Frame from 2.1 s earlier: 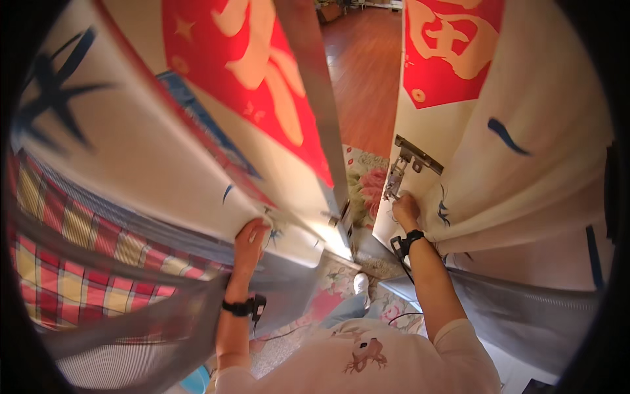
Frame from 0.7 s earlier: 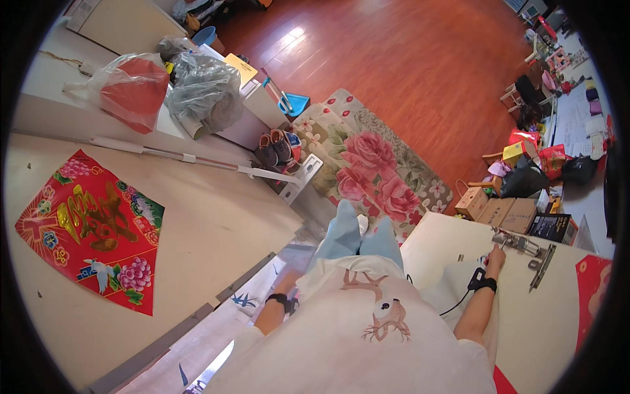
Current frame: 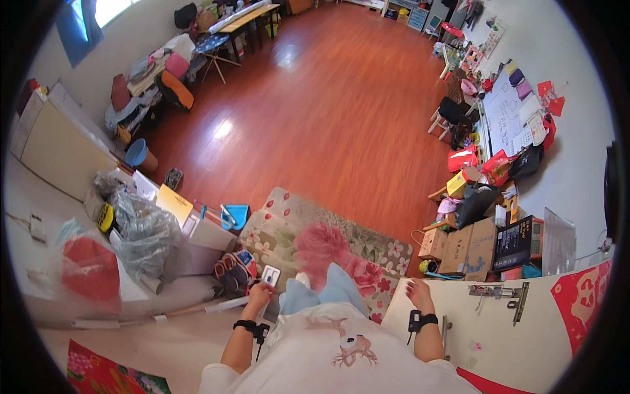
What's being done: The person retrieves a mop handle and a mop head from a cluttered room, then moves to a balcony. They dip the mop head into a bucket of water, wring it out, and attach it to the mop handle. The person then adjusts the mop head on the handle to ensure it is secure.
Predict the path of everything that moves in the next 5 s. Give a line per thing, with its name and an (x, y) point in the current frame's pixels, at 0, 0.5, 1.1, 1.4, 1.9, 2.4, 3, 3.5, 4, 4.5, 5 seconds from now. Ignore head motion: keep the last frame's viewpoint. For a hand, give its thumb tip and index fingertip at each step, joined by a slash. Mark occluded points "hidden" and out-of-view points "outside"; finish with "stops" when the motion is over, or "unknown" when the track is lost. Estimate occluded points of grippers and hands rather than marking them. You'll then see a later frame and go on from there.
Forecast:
flat mop with white head and metal handle: (187, 311) (187, 311) (187, 311) (187, 311) (187, 311) (187, 311) (187, 311) (187, 311) (174, 280) (196, 304) (213, 314)
small crumpled white tissue: hidden hidden hidden hidden hidden hidden (253, 125) (237, 132) (206, 187) (202, 225) (211, 240)
left hand: (269, 292)/(275, 292) (368, 198)/(373, 197) (397, 104)/(401, 106) (362, 73)/(365, 74) (353, 34)/(355, 34) (319, 59)/(317, 56) (249, 135)/(242, 136) (217, 201)/(217, 207) (171, 276)/(175, 282) (191, 305)/(195, 302) (208, 315)/(212, 312)
right hand: (416, 279)/(413, 281) (366, 176)/(358, 178) (391, 96)/(385, 103) (356, 70)/(354, 74) (345, 36)/(344, 38) (315, 53)/(315, 59) (250, 123)/(251, 126) (231, 135)/(234, 133) (202, 190)/(204, 190) (199, 229)/(201, 229) (209, 246)/(212, 245)

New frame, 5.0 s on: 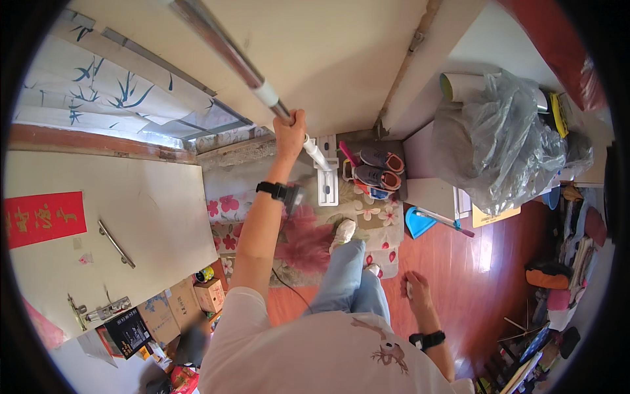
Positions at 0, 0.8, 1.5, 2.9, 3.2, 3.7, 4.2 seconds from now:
flat mop with white head and metal handle: (292, 126) (212, 192) outside outside outside outside outside
small crumpled white tissue: (408, 289) hidden hidden hidden outside outside outside
left hand: (302, 111)/(300, 127) (233, 181)/(234, 183) outside outside outside outside outside
right hand: (408, 269)/(404, 275) (197, 159)/(202, 163) outside outside outside outside outside

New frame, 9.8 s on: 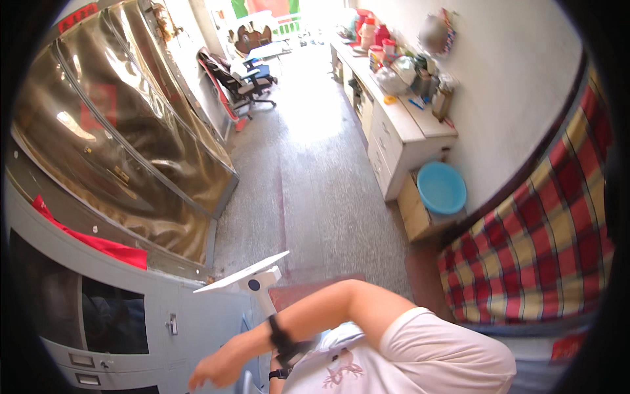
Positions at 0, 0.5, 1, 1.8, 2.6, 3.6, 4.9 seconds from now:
flat mop with white head and metal handle: (261, 294) (273, 223) (267, 141) (272, 70) (280, 39) (280, 23) (261, 23)
small crumpled white tissue: hidden hidden (325, 93) (305, 41) (306, 18) (296, 9) (262, 20)
left hand: (289, 333)/(280, 331) (291, 243)/(289, 250) (274, 149)/(272, 158) (275, 71)/(273, 76) (284, 39)/(281, 42) (285, 22)/(285, 24) (265, 19)/(266, 22)
right hand: (225, 379)/(196, 382) (304, 154)/(304, 157) (323, 92)/(322, 93) (306, 40)/(305, 42) (306, 17)/(305, 19) (296, 9)/(296, 9) (262, 20)/(262, 21)

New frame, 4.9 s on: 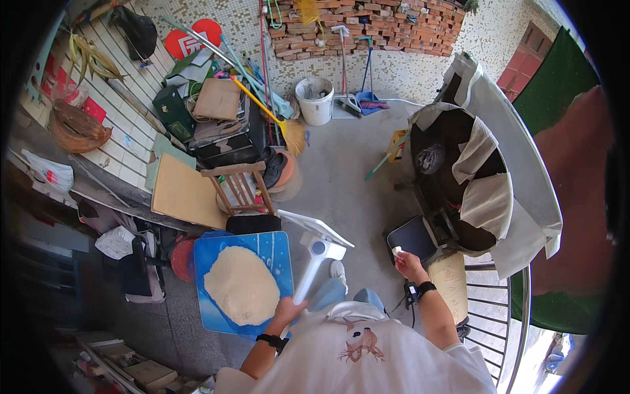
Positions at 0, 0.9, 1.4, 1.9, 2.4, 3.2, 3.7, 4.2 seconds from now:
flat mop with white head and metal handle: (311, 268) (305, 161) (303, 143) (315, 136) (370, 169) (469, 339) outside outside
gray chenille mop pad: (429, 158) (429, 158) (423, 153) (432, 164) (455, 268) outside outside outside
left hand: (306, 298)/(297, 298) (322, 186)/(319, 194) (317, 165)/(313, 172) (320, 160)/(313, 163) (351, 194)/(340, 196) (453, 342)/(452, 338) outside outside
right hand: (397, 248)/(396, 249) (404, 143)/(408, 153) (429, 146)/(434, 154) (449, 173)/(449, 168) (469, 290)/(468, 282) outside outside outside

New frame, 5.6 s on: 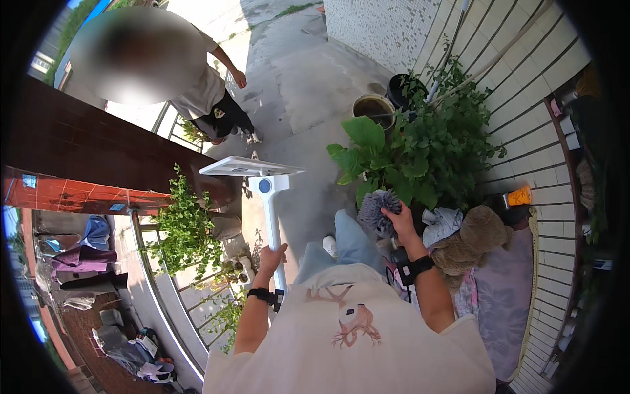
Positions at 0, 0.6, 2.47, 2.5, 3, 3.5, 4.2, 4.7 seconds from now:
flat mop with white head and metal handle: (270, 217) (267, 94) (275, 82) (275, 82) (277, 80) (277, 84) (284, 76) (299, 49)
gray chenille mop pad: (379, 211) (370, 98) (367, 116) (366, 117) (360, 110) (357, 113) (369, 108) (371, 107)
left hand: (285, 243)/(283, 253) (277, 108)/(275, 112) (282, 92)/(280, 92) (282, 92)/(280, 92) (282, 90)/(279, 90) (281, 92)/(278, 92) (287, 85)/(284, 85) (300, 59)/(297, 60)
right hand: (383, 206)/(387, 198) (377, 93)/(381, 92) (362, 114)/(374, 117) (363, 115)/(374, 117) (377, 104)/(369, 113) (352, 110)/(363, 114) (376, 110)/(374, 107) (385, 105)/(382, 110)

